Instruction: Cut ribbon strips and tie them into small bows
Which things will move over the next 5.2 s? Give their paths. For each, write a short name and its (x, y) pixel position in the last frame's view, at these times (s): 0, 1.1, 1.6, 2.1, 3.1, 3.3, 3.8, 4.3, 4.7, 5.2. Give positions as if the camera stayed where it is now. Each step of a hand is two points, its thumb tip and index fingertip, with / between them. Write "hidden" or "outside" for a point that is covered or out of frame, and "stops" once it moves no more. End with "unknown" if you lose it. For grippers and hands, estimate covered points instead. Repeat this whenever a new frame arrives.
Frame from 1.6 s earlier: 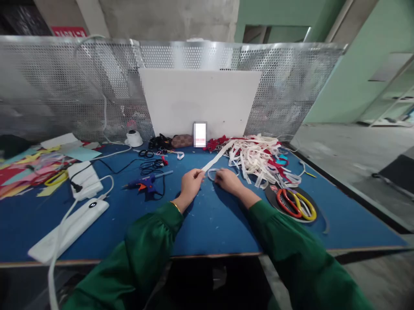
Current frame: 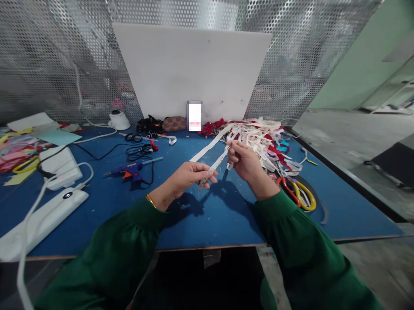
short white ribbon strip: (217, 162) (215, 157) (205, 166) (197, 159) (200, 163) (211, 172) (213, 175) (219, 173) (208, 166) (202, 157)
left hand: (215, 173)/(216, 176) (215, 167)/(219, 170) (210, 163)/(215, 166) (202, 156)/(205, 146) (205, 166)/(206, 150) (210, 175)/(216, 160) (213, 178)/(222, 167) (217, 182)/(224, 174) (212, 172)/(218, 159) (203, 157)/(206, 145)
right hand: (231, 142)/(228, 144) (227, 154)/(225, 136) (212, 162)/(207, 162) (207, 163)/(209, 167) (205, 171)/(203, 168) (208, 166)/(210, 167) (210, 163)/(212, 164) (220, 150)/(221, 157) (219, 158)/(221, 146) (207, 164)/(204, 167)

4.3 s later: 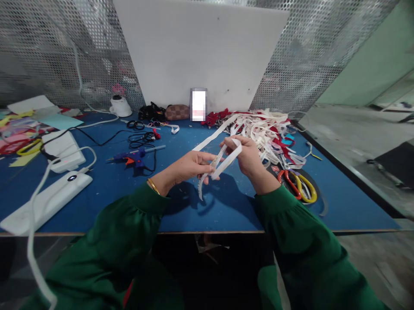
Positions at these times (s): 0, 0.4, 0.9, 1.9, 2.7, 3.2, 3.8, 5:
short white ribbon strip: (222, 162) (210, 154) (205, 146) (203, 147) (200, 134) (201, 135) (204, 138) (206, 161)
left hand: (220, 171)/(227, 163) (215, 160)/(222, 148) (207, 145)/(209, 133) (208, 146)/(207, 133) (202, 140)/(203, 138) (203, 141)/(204, 141) (204, 142)/(204, 143) (217, 156)/(218, 160)
right hand: (224, 138)/(224, 146) (221, 148)/(225, 136) (210, 153)/(206, 155) (208, 154)/(202, 155) (225, 143)/(223, 145) (228, 140)/(225, 143) (233, 136)/(231, 136) (214, 151)/(208, 151)

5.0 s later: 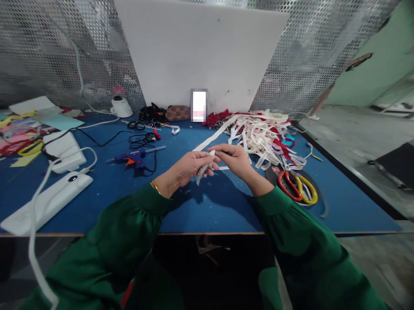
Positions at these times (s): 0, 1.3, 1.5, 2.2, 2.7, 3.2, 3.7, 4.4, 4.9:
short white ribbon strip: (207, 162) (199, 148) (198, 146) (197, 147) (211, 150) (215, 154) (213, 155) (212, 157) (217, 156)
left hand: (218, 157)/(219, 161) (204, 140)/(208, 133) (202, 137)/(204, 130) (202, 138)/(200, 130) (213, 151)/(216, 143) (215, 164)/(222, 151) (214, 167)/(224, 161) (219, 167)/(225, 157) (220, 168)/(226, 164)
right hand: (215, 152)/(209, 152) (206, 164)/(202, 168) (206, 159)/(210, 163) (205, 163)/(203, 166) (215, 152)/(212, 148) (216, 151)/(211, 152) (212, 158)/(218, 141) (212, 158)/(212, 150) (214, 161)/(211, 149)

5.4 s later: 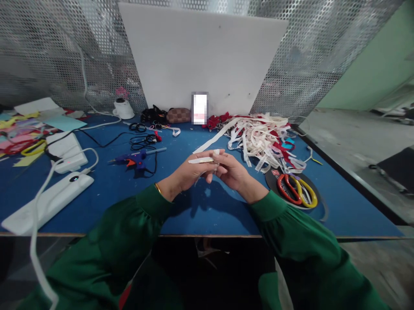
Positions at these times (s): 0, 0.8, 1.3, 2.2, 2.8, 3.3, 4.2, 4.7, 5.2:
left hand: (221, 165)/(225, 151) (215, 158)/(220, 144) (218, 161)/(224, 147) (220, 164)/(222, 148) (220, 164)/(222, 148) (215, 168)/(223, 158) (215, 171)/(224, 157) (218, 169)/(223, 155) (215, 166)/(220, 159)
right hand: (212, 156)/(209, 161) (212, 161)/(209, 155) (211, 163)/(207, 158) (215, 151)/(210, 156) (215, 153)/(213, 157) (209, 160)/(212, 159) (217, 147)/(217, 154) (222, 148)/(218, 145) (210, 158)/(213, 160)

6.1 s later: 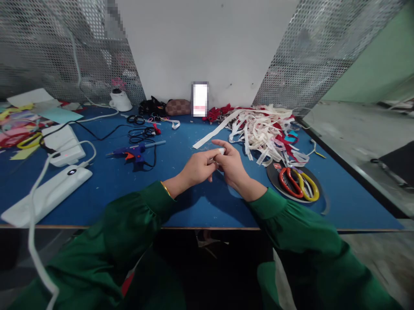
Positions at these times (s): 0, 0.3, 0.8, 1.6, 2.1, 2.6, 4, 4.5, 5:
short white ribbon strip: (220, 152) (216, 148) (219, 151) (211, 143) (209, 143) (210, 146) (215, 145) (220, 154) (209, 144)
left hand: (218, 165)/(225, 164) (216, 161)/(225, 152) (219, 163)/(227, 156) (216, 151)/(218, 136) (213, 151)/(214, 135) (214, 158)/(222, 145) (219, 155)/(223, 138) (224, 163)/(231, 143) (215, 149)/(216, 133)
right hand: (214, 159)/(213, 142) (211, 152)/(212, 143) (213, 154)/(211, 142) (216, 144)/(218, 148) (220, 141)/(220, 146) (212, 151)/(207, 155) (218, 145)/(215, 139) (211, 160)/(212, 159) (211, 153)/(220, 159)

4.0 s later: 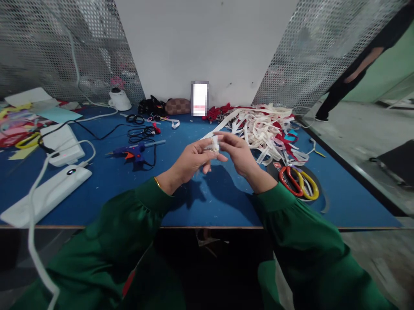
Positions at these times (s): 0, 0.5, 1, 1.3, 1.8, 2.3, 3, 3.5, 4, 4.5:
short white ribbon strip: (215, 145) (221, 153) (210, 143) (211, 143) (213, 147) (205, 161) (215, 149) (215, 151) (216, 150) (220, 149)
left hand: (219, 155)/(223, 137) (224, 162)/(231, 142) (215, 148)/(216, 132) (216, 149)/(217, 134) (217, 155)/(221, 145) (202, 132)/(221, 151) (217, 145)/(219, 147) (217, 146)/(215, 155) (216, 146)/(216, 151) (221, 149)/(215, 159)
right hand: (219, 144)/(215, 138) (211, 160)/(212, 158) (211, 152)/(220, 158) (227, 137)/(229, 143) (221, 141)/(225, 152) (211, 162)/(204, 160) (221, 136)/(232, 147) (219, 138)/(226, 148) (221, 136)/(231, 148) (222, 137)/(230, 147)

